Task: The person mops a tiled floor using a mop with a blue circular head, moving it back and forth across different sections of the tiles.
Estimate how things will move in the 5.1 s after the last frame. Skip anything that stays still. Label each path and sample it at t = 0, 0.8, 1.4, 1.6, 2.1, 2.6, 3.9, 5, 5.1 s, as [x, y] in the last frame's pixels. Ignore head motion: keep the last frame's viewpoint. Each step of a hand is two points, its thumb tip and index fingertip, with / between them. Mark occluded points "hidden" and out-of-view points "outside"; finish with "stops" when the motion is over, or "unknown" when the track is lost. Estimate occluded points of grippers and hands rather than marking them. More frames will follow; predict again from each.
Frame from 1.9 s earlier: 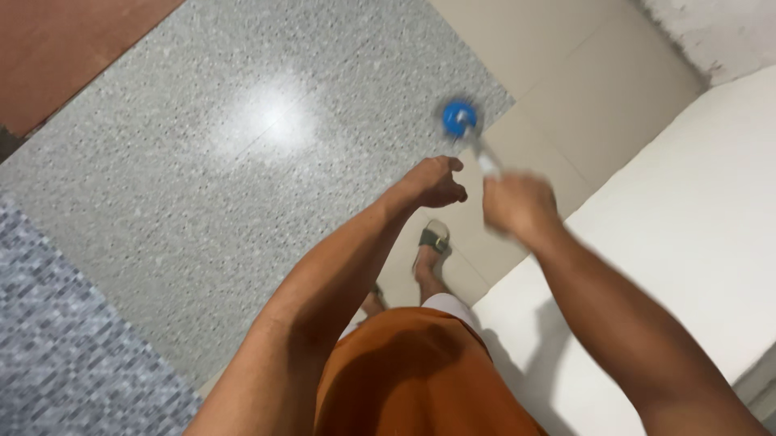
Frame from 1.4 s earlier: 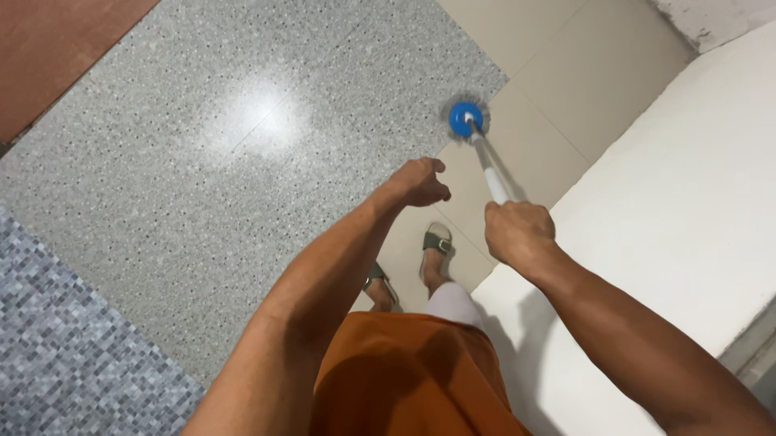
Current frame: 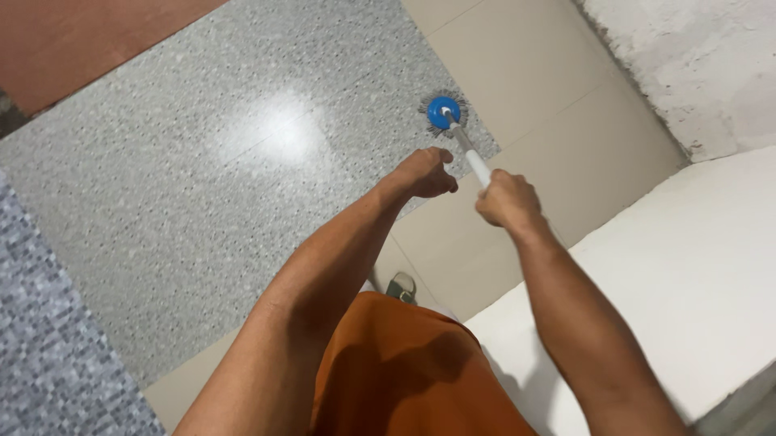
mop with blue round head: [458, 133] [473, 0] outside outside outside outside [338, 64] [267, 66] [245, 68]
left hand: [453, 188]/[446, 158] [480, 53]/[477, 41] outside outside [469, 16]/[444, 12] [455, 33]/[437, 30] [393, 68]/[380, 75] [331, 58]/[318, 71] [335, 61]/[311, 69]
right hand: [484, 195]/[494, 185] [499, 90]/[505, 83] [551, 5]/outside outside outside [489, 3]/outside [424, 43]/[411, 44] [344, 16]/[331, 27] [328, 32]/[316, 39]

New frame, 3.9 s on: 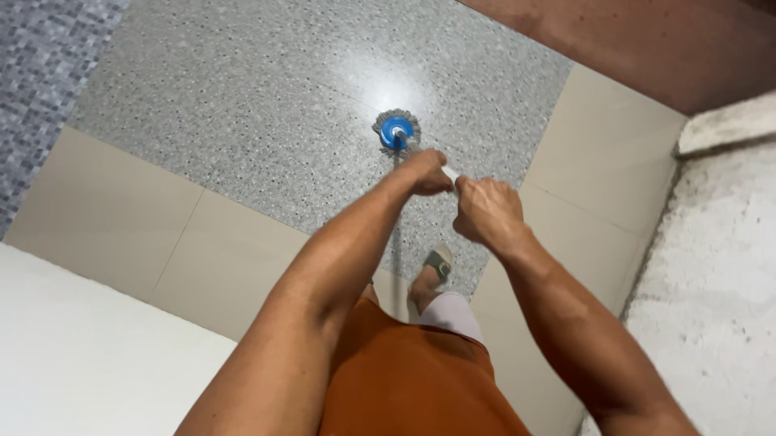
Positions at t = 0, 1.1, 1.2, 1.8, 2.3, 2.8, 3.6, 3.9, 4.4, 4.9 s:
mop with blue round head: [409, 144] [381, 79] [369, 61] [334, 74] [316, 50] outside outside outside outside outside
left hand: [450, 187]/[441, 177] [428, 127]/[414, 121] [427, 132]/[411, 115] [380, 130]/[371, 124] [351, 109]/[337, 93] [338, 55]/[324, 40] outside outside outside outside
right hand: [472, 207]/[467, 195] [463, 120]/[451, 112] [445, 112]/[436, 104] [402, 115]/[399, 106] [394, 82]/[398, 77] [366, 45]/[378, 38] outside outside outside outside

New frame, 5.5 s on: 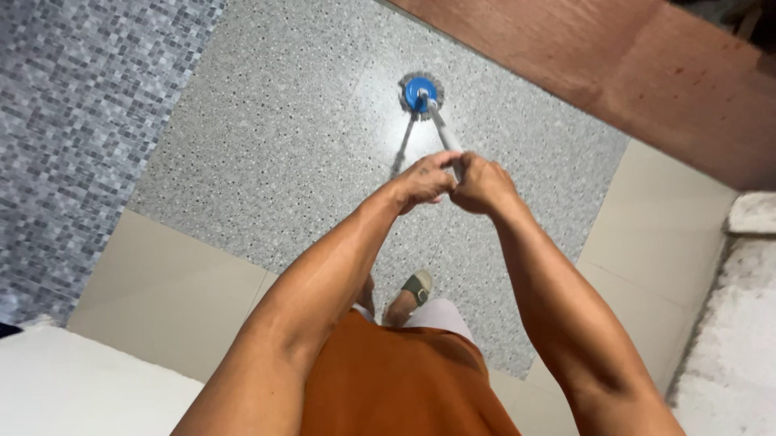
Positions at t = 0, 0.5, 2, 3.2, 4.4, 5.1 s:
mop with blue round head: [433, 113] [446, 126] [470, 110] [505, 168] [476, 181] [406, 166]
left hand: [455, 185]/[462, 162] [443, 191]/[449, 179] [479, 171]/[481, 172] [490, 233]/[493, 228] [477, 198]/[464, 180] [405, 183]/[392, 161]
right hand: [458, 187]/[464, 164] [471, 206]/[467, 169] [496, 196]/[506, 166] [531, 212]/[540, 185] [517, 267]/[514, 237] [472, 232]/[453, 207]

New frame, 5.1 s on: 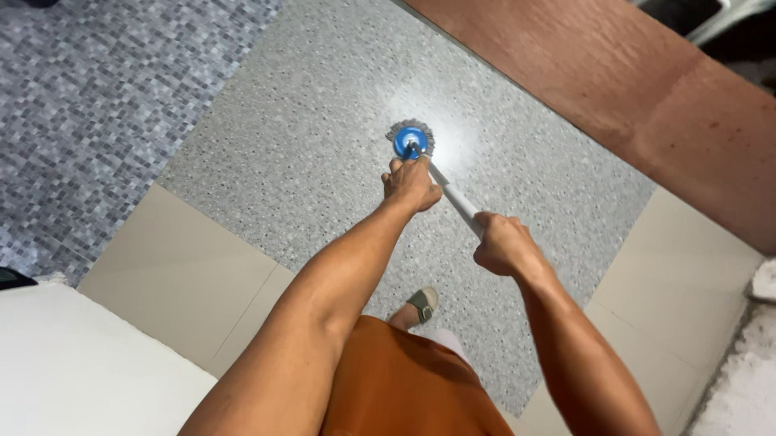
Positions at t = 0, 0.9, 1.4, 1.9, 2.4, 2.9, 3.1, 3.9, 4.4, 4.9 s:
mop with blue round head: [436, 173] [401, 71] [379, 14] outside [268, 21] [248, 12] [240, 42] [208, 100] [126, 134] [48, 166]
left hand: [432, 190]/[423, 168] [406, 109]/[402, 90] [378, 44]/[370, 30] [301, 31]/[296, 19] [267, 52]/[260, 41] [262, 65]/[254, 53] [269, 83]/[254, 70] [246, 140]/[226, 125] [174, 175]/[160, 167] [74, 169]/[41, 147]
right hand: [492, 247]/[477, 221] [439, 135]/[448, 133] [416, 97]/[420, 85] [353, 26]/[362, 28] [325, 117]/[329, 95] [314, 94]/[315, 77] [304, 119]/[305, 101] [288, 166]/[287, 144] [217, 181]/[212, 168] [113, 198]/[115, 177]

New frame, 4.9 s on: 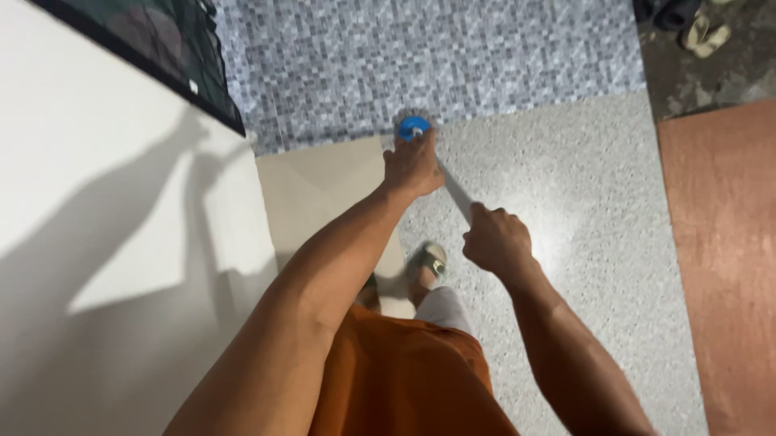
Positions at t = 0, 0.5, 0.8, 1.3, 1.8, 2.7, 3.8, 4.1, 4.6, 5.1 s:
mop with blue round head: [441, 167] [435, 46] [442, 32] [407, 22] [398, 5] outside outside outside outside outside
left hand: [436, 169]/[430, 132] [438, 86]/[422, 59] [438, 61]/[426, 47] [405, 62]/[412, 42] [384, 59]/[391, 50] outside outside outside outside outside
right hand: [466, 235]/[478, 218] [470, 69]/[475, 56] [476, 89]/[483, 80] [396, 124]/[403, 118] [415, 99]/[419, 92] [434, 50]/[437, 30] outside [329, 1]/outside outside outside

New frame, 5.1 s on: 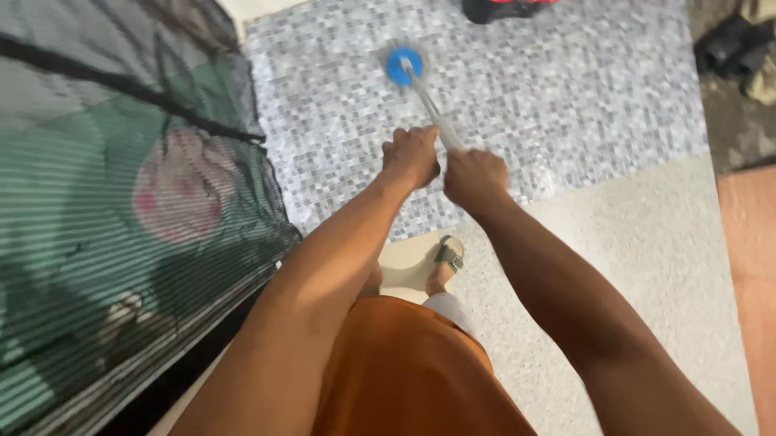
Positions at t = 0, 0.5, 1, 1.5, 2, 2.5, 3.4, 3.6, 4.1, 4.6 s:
mop with blue round head: [422, 93] [528, 159] [622, 76] [657, 64] outside [715, 0] [766, 63] [745, 84] [676, 115] [617, 129]
left hand: [425, 161]/[434, 136] [492, 171]/[503, 151] [573, 150]/[592, 127] [621, 106]/[636, 87] [651, 31]/[657, 23] [680, 44]/[686, 34] [712, 61]/[725, 63] [703, 65]/[716, 69] [646, 50]/[659, 65] [570, 120]/[576, 134]
right hand: [457, 175]/[458, 172] [533, 239]/[537, 228] [588, 155]/[598, 147] [637, 153]/[637, 150] [642, 83]/[646, 84] [668, 86]/[670, 84] [696, 120]/[696, 122] [658, 147]/[664, 150] [579, 149]/[582, 156] [523, 112]/[527, 124]

